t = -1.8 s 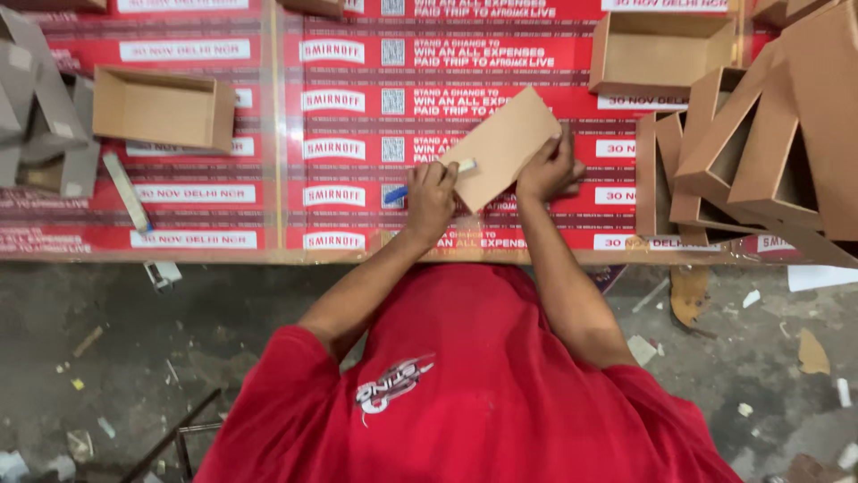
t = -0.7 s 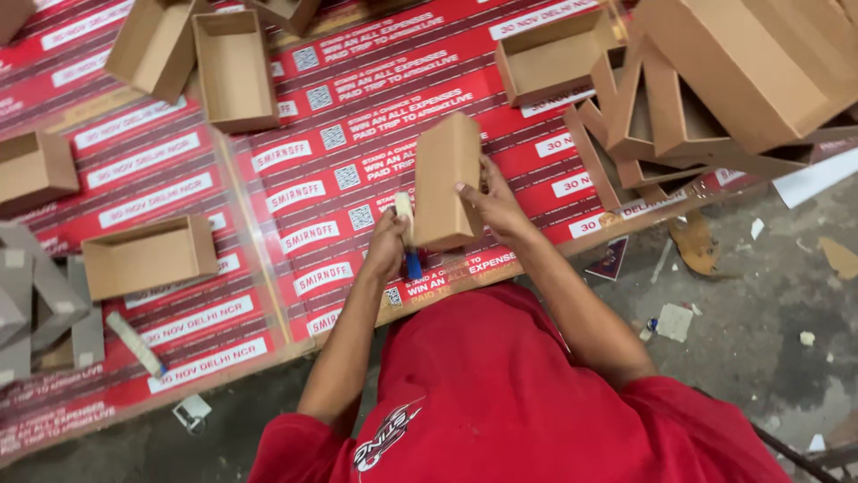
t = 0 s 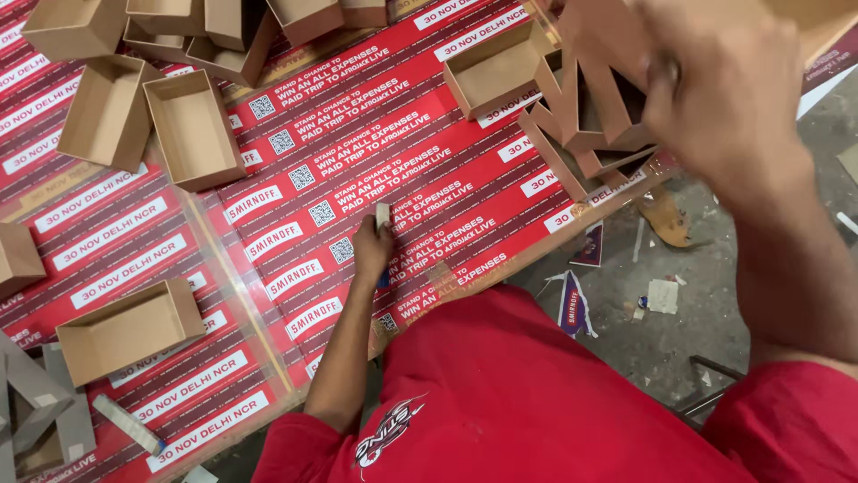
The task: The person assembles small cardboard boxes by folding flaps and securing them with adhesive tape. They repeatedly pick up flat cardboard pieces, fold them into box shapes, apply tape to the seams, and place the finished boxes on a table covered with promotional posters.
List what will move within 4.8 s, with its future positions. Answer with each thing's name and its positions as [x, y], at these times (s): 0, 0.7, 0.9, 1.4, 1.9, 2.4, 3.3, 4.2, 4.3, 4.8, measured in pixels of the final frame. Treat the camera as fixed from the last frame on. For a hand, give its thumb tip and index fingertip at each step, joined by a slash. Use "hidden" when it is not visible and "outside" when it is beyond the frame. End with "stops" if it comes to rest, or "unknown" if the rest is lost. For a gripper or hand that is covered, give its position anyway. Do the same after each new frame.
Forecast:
brown cardboard box: [630, 34] outside hidden hidden hidden hidden hidden hidden hidden hidden
brown cardboard box: [306, 17] [306, 17] [306, 17] [306, 17] [306, 17] outside [351, 198] [366, 196] [374, 190] [372, 209]
flat cream tool with blue end: [383, 239] [378, 239] [379, 241] [378, 239] [365, 239] [340, 267] [292, 225] [348, 277] [322, 260] [353, 244]
left hand: [384, 220]/[379, 219] [380, 221]/[377, 217] [381, 220]/[380, 216] [379, 220]/[378, 217] [355, 223]/[357, 218] [328, 252]/[330, 249] [292, 219]/[284, 206] [351, 285]/[352, 274] [326, 260]/[322, 241] [363, 243]/[365, 213]
right hand: [660, 71]/[648, 43] [682, 1]/outside outside unknown

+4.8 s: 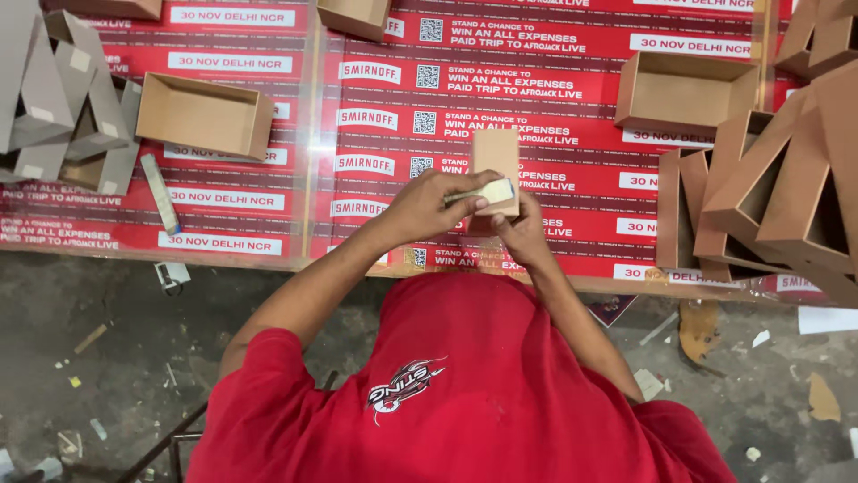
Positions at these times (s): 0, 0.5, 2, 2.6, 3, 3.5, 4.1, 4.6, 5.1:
brown cardboard box: [495, 169] [491, 181] [507, 142] [485, 138] [515, 165] [512, 148] [546, 159] [552, 157] [539, 161]
flat cream tool with blue end: [472, 199] [454, 132] [485, 123] [431, 173] [492, 184] [505, 214] [516, 85] [519, 119] [503, 167]
left hand: [483, 205]/[502, 177] [456, 148]/[469, 131] [483, 129]/[486, 135] [437, 175]/[441, 151] [484, 175]/[494, 159] [501, 212]/[516, 201] [536, 80]/[547, 68] [537, 130]/[550, 125] [525, 156]/[531, 139]
right hand: [495, 215]/[494, 189] [483, 229]/[479, 215] [501, 206]/[502, 189] [494, 203]/[492, 171] [509, 201]/[507, 176] [510, 224]/[511, 205] [584, 212]/[604, 201] [525, 211]/[599, 190] [515, 215]/[598, 197]

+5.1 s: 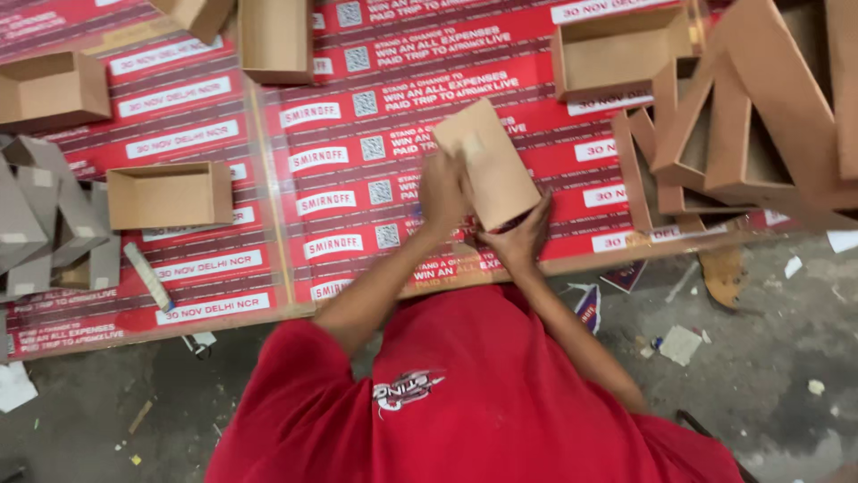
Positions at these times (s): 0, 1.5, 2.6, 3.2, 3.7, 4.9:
brown cardboard box: [488, 164] [579, 192] outside hidden hidden hidden
brown cardboard box: [276, 39] [276, 39] [276, 39] [276, 39] [276, 39] [402, 157]
flat cream tool with blue end: [445, 185] [424, 221] [424, 221] [424, 221] [424, 221] [414, 224]
left hand: [464, 169]/[465, 150] [555, 309]/[573, 276] outside [536, 121]/[532, 87] [352, 165]/[348, 148] [423, 235]/[419, 215]
right hand: [479, 224]/[553, 187] [657, 262]/[577, 233] outside [595, 396]/[531, 395] [223, 340]/[194, 366] [430, 219]/[426, 198]

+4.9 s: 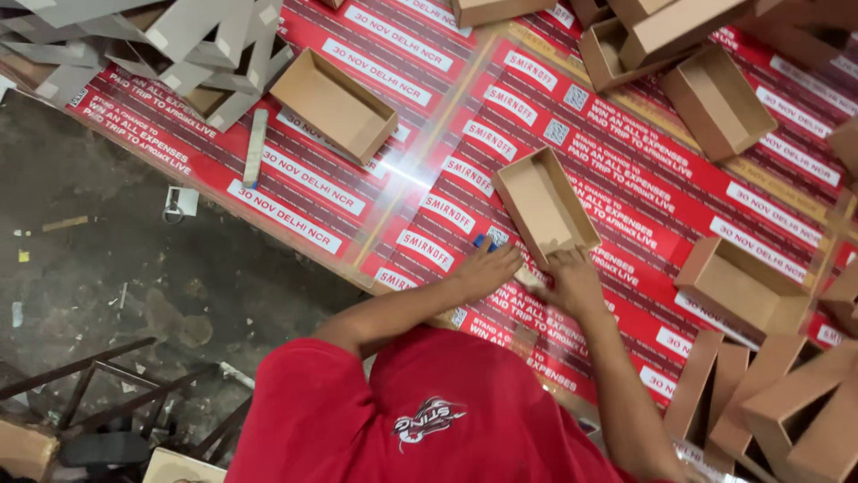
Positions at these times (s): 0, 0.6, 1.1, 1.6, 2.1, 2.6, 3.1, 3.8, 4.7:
brown cardboard box: [546, 208] [552, 246] [534, 253] [554, 287] [561, 282] [570, 279] [548, 273] [553, 274] [530, 215]
flat cream tool with blue end: [511, 263] [548, 197] [481, 318] [539, 238] [561, 256] [572, 306] [531, 201] [474, 335] [505, 219]
left hand: [508, 277]/[517, 259] [546, 198]/[568, 180] [479, 316]/[495, 309] [545, 246]/[545, 235] [563, 266]/[577, 241] [567, 312]/[582, 300] [529, 209]/[539, 196] [479, 333]/[503, 326] [533, 218]/[548, 206]
right hand: [535, 273]/[546, 255] [538, 302]/[540, 288] [559, 316]/[544, 290] [613, 321]/[597, 303] [592, 253]/[575, 247] [568, 316]/[565, 293] [548, 311]/[555, 281] [559, 273]/[565, 256] [533, 277]/[530, 269]

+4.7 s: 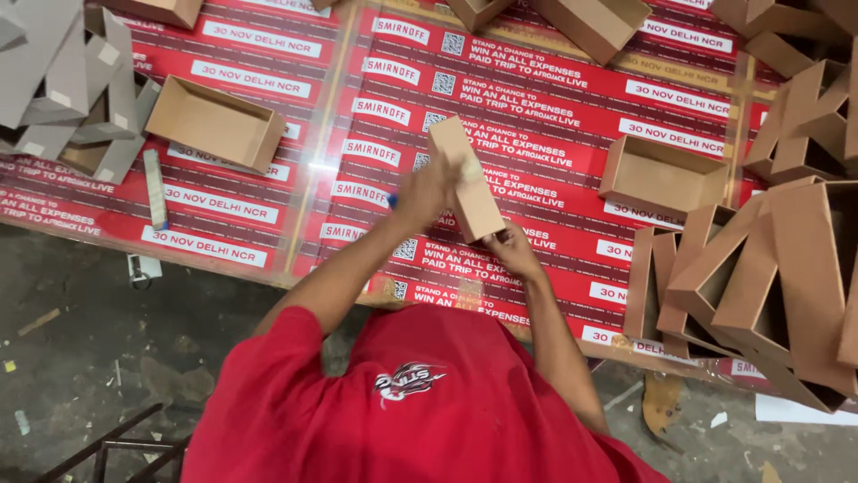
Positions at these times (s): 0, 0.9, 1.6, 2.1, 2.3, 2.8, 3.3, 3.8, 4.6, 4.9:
brown cardboard box: [465, 178] [474, 179] [491, 233] [492, 221] [468, 208] [497, 205] [490, 169] [502, 162] [490, 163] [497, 179]
flat cream tool with blue end: [429, 185] [446, 247] [477, 234] [467, 222] [429, 143] [438, 297] [444, 218] [472, 202] [482, 207] [448, 270]
left hand: [454, 176]/[465, 160] [446, 252]/[454, 246] [482, 238]/[497, 215] [476, 219]/[481, 199] [461, 156]/[456, 145] [459, 296]/[474, 282] [453, 223]/[458, 204] [486, 199]/[502, 183] [511, 211]/[515, 208] [466, 265]/[478, 249]
right hand: [485, 234]/[480, 227] [487, 227]/[488, 212] [489, 271]/[499, 229] [496, 249]/[492, 229] [479, 254]/[476, 232] [498, 219]/[502, 196] [502, 209]/[509, 183] [506, 225]/[505, 200] [502, 228]/[505, 213] [499, 232]/[500, 224]

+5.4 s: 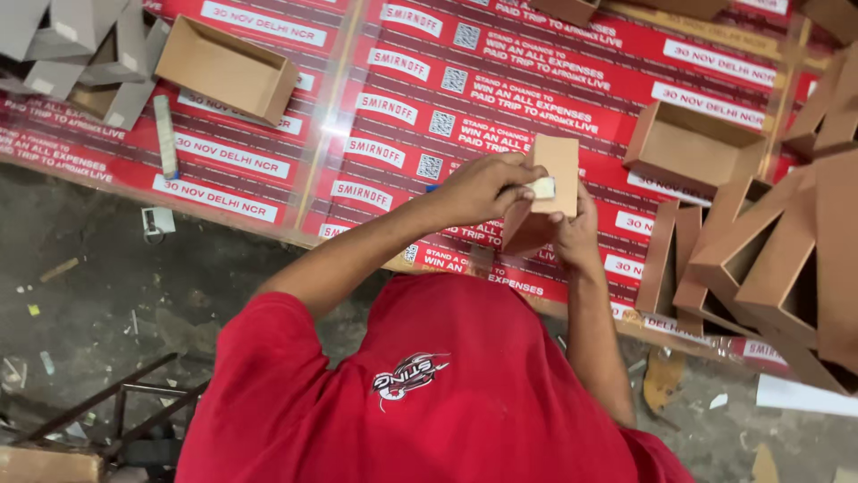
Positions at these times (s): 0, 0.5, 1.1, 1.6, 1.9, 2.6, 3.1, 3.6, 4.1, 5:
brown cardboard box: [546, 188] [555, 209] [500, 217] [594, 206] [741, 257] outside outside outside outside hidden
brown cardboard box: hidden hidden hidden outside outside outside outside outside outside [549, 166]
flat cream tool with blue end: [507, 189] [534, 189] [493, 234] [495, 191] hidden hidden hidden [467, 172] [467, 172] [423, 169]
left hand: [531, 193]/[547, 175] [552, 178]/[569, 170] [501, 236]/[520, 220] [516, 198]/[522, 157] [770, 251]/outside outside outside outside [519, 42]/[518, 41] [431, 173]/[430, 163]
right hand: [559, 215]/[555, 172] [569, 242]/[565, 206] [522, 251]/[532, 207] [654, 308]/[651, 292] outside outside outside outside [606, 197]/[629, 171] [503, 219]/[532, 202]

